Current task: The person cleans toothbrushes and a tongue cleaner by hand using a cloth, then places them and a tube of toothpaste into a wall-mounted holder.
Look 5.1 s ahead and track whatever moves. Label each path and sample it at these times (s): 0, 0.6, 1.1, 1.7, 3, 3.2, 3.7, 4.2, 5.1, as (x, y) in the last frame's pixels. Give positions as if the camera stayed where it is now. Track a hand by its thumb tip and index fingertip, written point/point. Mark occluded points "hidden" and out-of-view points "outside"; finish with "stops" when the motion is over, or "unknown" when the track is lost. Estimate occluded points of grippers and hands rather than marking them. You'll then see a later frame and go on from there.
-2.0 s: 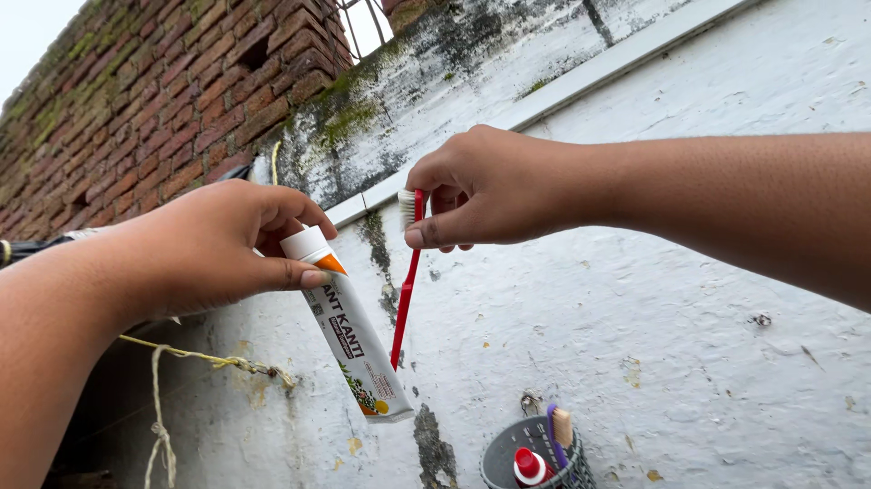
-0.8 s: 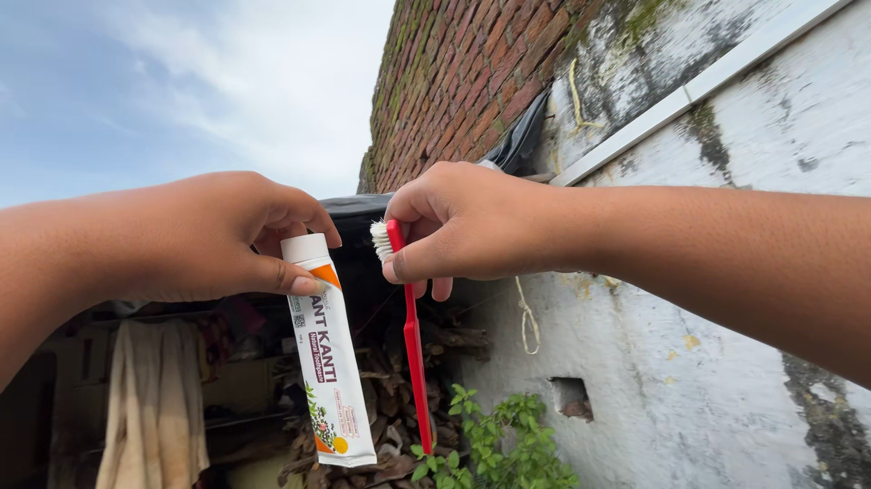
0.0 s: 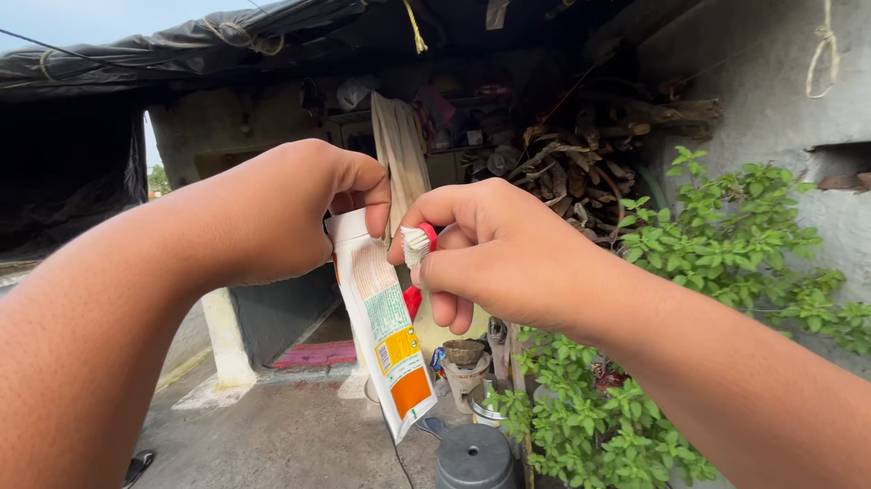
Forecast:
white Dant Kanti toothpaste tube: (385, 323) (100, 367) (129, 382) (90, 358) (145, 473) outside outside outside outside
red toothbrush: (415, 288) (234, 336) (212, 358) (156, 352) (148, 455) outside outside outside outside
left hand: (354, 256)/(374, 239) (124, 380)/(122, 352) (154, 368)/(120, 361) (95, 355)/(85, 368) (156, 481)/outside outside outside outside outside
right hand: (421, 268)/(397, 266) (230, 327)/(229, 313) (207, 334)/(203, 345) (162, 331)/(156, 342) outside outside outside outside outside

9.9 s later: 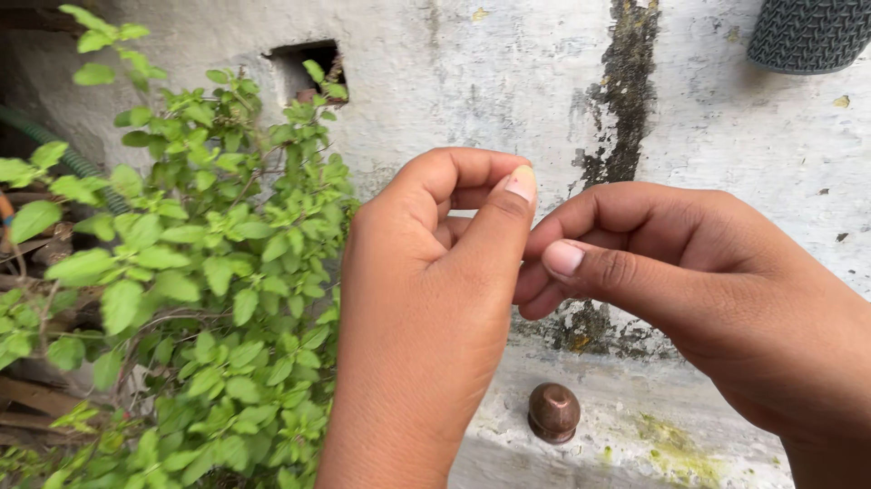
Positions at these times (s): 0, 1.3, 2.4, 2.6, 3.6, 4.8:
left hand: (518, 179)/(529, 181) outside outside outside outside unknown
right hand: (563, 246)/(537, 255) outside outside outside (723, 22)/outside unknown

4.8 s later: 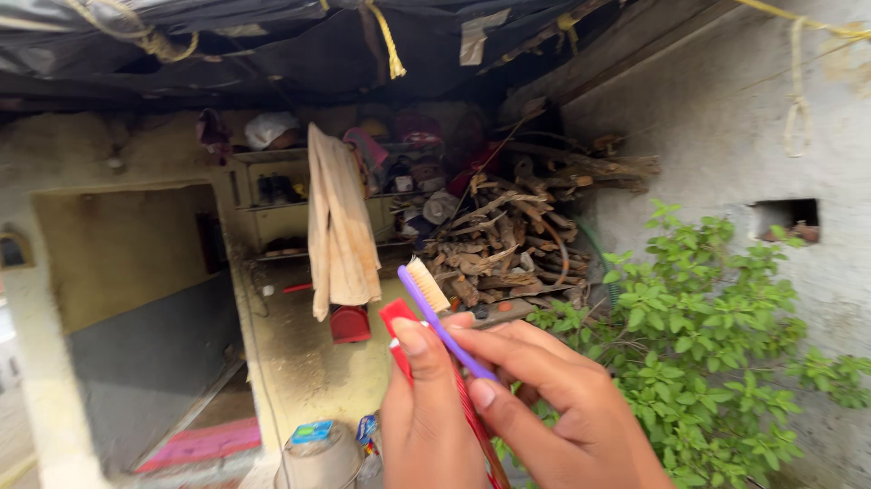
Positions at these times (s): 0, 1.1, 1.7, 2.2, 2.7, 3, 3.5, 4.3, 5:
red Closeup toothpaste tube: (452, 394) outside outside outside outside outside outside outside outside
purple toothbrush: (470, 360) outside outside outside outside outside outside outside (12, 353)
left hand: (400, 333)/(465, 322) outside outside outside outside outside outside outside outside/(30, 327)
right hand: (483, 394)/(457, 340) outside outside outside outside outside outside outside (27, 338)/(36, 352)

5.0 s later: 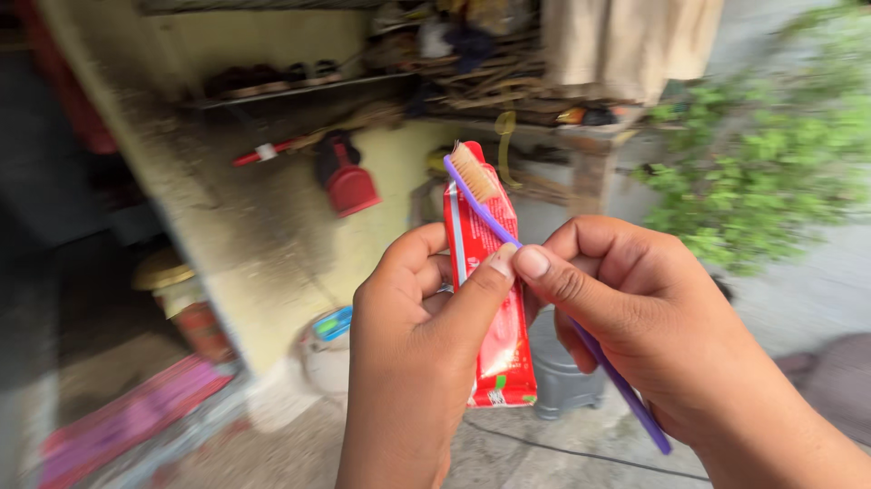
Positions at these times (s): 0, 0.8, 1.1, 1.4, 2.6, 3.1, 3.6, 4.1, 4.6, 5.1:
red Closeup toothpaste tube: (490, 278) outside outside outside outside outside outside outside outside outside
purple toothbrush: (555, 296) outside outside outside outside outside outside outside outside outside
left hand: (495, 261)/(490, 234) outside outside outside outside outside outside outside outside outside
right hand: (534, 256)/(534, 285) outside outside outside outside outside outside outside outside outside

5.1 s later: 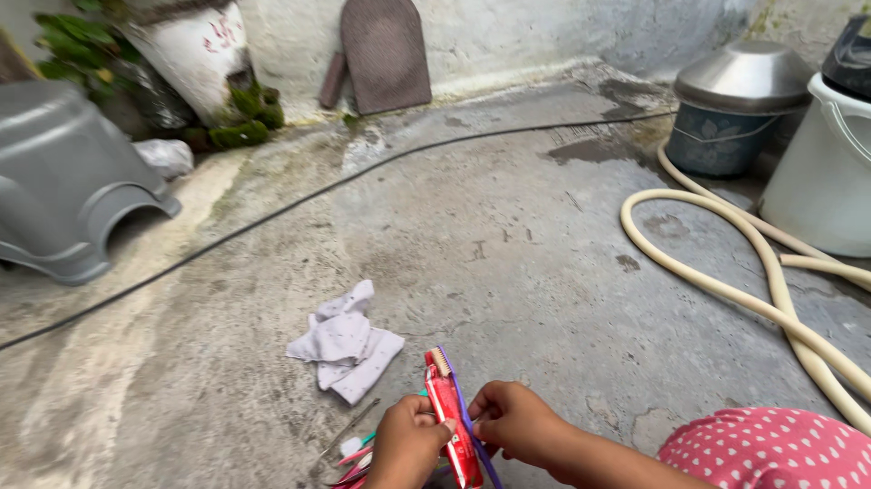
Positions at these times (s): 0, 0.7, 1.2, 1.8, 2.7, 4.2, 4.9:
white Dant Kanti toothpaste tube: hidden hidden hidden (378, 470) hidden (407, 469) (442, 455)
red Closeup toothpaste tube: (450, 424) (438, 406) (453, 382) (463, 411) (455, 390) (486, 419) (489, 406)
purple toothbrush: (467, 421) (462, 408) (477, 395) (486, 409) (505, 454) (451, 420) (473, 386)
teal toothbrush: (370, 439) (370, 439) (370, 439) (370, 439) (370, 439) (370, 439) (415, 397)
pink toothbrush: hidden hidden hidden (407, 445) (407, 445) (407, 445) (422, 457)
left hand: (450, 424)/(442, 409) (442, 412)/(428, 394) (456, 378)/(441, 360) (463, 427)/(442, 394) (466, 417)/(429, 376) outside/(358, 433) (456, 463)/(407, 416)
right hand: (479, 432)/(472, 423) (467, 414)/(463, 402) (474, 391)/(475, 380) (490, 421)/(483, 400) (480, 409)/(471, 420) (498, 449)/(489, 419) outside/(477, 431)

